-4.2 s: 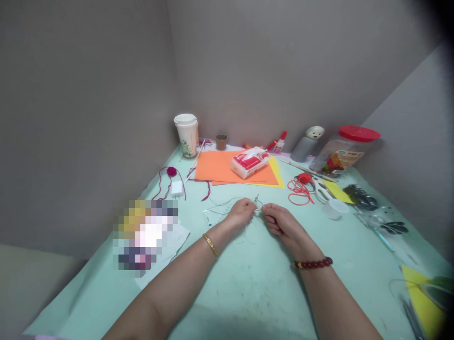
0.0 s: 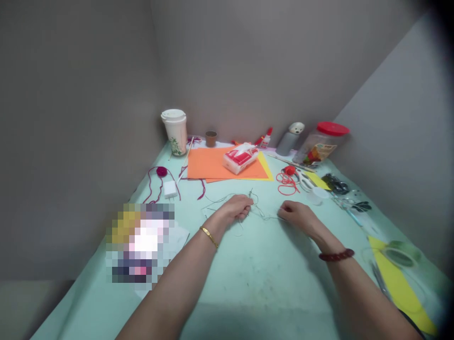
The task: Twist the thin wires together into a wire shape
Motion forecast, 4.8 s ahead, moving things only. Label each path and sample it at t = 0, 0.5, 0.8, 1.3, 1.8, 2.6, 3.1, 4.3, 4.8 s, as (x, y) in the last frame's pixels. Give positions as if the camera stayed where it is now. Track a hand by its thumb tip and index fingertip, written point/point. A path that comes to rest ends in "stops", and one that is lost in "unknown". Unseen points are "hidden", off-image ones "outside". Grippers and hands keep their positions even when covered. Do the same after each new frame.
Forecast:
left hand: (255, 205)/(247, 204) (255, 205)/(247, 204) (255, 204)/(249, 205) (255, 202)/(253, 204) (254, 199)/(256, 203) (258, 203)/(255, 204) (258, 206)/(256, 206) (255, 205)/(253, 204) (247, 200)/(252, 201)
right hand: (281, 213)/(285, 216) (289, 208)/(288, 209) (255, 207)/(257, 202) (260, 210)/(259, 212) (243, 217)/(244, 217) (245, 231)/(249, 239) (251, 230)/(252, 238) (258, 204)/(253, 203) (260, 200)/(260, 205)

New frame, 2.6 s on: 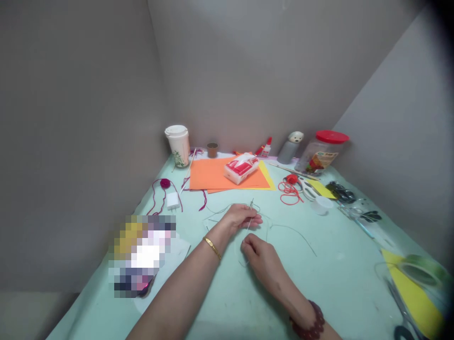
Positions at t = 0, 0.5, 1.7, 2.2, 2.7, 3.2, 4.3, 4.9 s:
left hand: (259, 213)/(256, 214) (259, 217)/(258, 217) (256, 215)/(254, 215) (248, 210)/(253, 212) (251, 211)/(250, 214) (248, 210)/(243, 215) (243, 210)/(244, 216) (243, 213)/(244, 217)
right hand: (246, 243)/(250, 252) (252, 242)/(254, 250) (259, 214)/(255, 213) (261, 210)/(261, 215) (262, 212)/(261, 217) (261, 212)/(261, 217) (253, 212)/(247, 207) (253, 209)/(249, 206)

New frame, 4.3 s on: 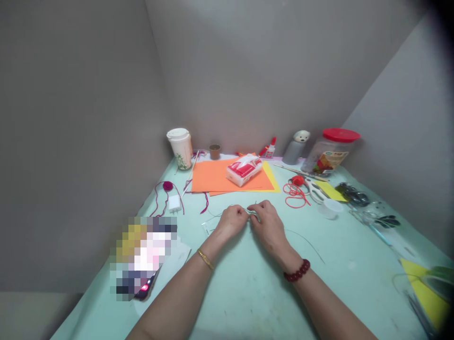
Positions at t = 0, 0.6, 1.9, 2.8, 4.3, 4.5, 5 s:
left hand: (245, 214)/(247, 219) (245, 217)/(247, 221) (245, 215)/(248, 217) (246, 211)/(249, 212) (254, 233)/(246, 239) (248, 202)/(250, 207) (252, 207)/(253, 211)
right hand: (255, 215)/(249, 211) (255, 213)/(252, 209) (254, 216)/(250, 218) (256, 215)/(254, 220) (261, 215)/(259, 219) (260, 216)/(256, 218) (257, 220)/(259, 227)

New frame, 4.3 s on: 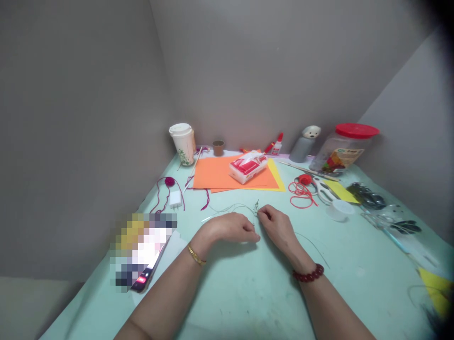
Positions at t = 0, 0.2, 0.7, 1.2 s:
left hand: (254, 232)/(245, 238) (249, 200)/(251, 205) (253, 205)/(255, 209) (256, 208)/(253, 214)
right hand: (262, 214)/(260, 218) (262, 215)/(257, 217) (258, 218)/(260, 226) (259, 224)/(260, 230)

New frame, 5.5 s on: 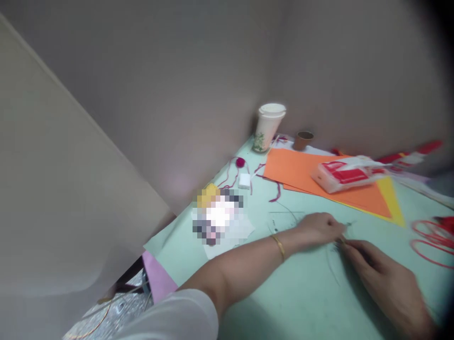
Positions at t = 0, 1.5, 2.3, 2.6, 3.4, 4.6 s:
thin green wire bundle: (340, 236) (347, 239) (341, 235) (346, 237) (350, 236) (348, 230)
left hand: (342, 230)/(337, 237) (345, 235)/(342, 240) (336, 219)/(335, 221) (343, 238)/(344, 250) (345, 230)/(352, 236) (344, 231)/(339, 231)
right hand: (339, 247)/(338, 244) (380, 269)/(381, 280) (350, 246)/(355, 257) (354, 244)/(350, 250) (375, 246)/(378, 261) (371, 242)/(364, 246)

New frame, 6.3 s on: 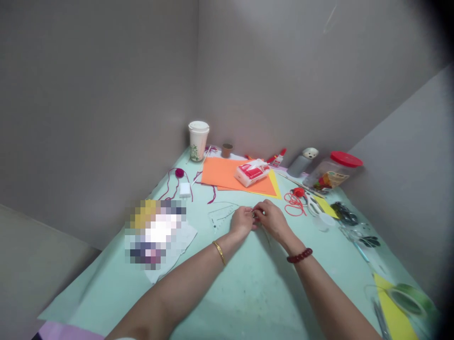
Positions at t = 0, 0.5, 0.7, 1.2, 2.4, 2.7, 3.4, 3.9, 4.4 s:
right hand: (257, 210)/(254, 213) (258, 212)/(256, 214) (257, 213)/(254, 213) (259, 214)/(257, 216) (258, 209)/(262, 208) (262, 209)/(262, 206) (261, 232)/(255, 235) (263, 212)/(264, 210) (262, 214)/(262, 207)

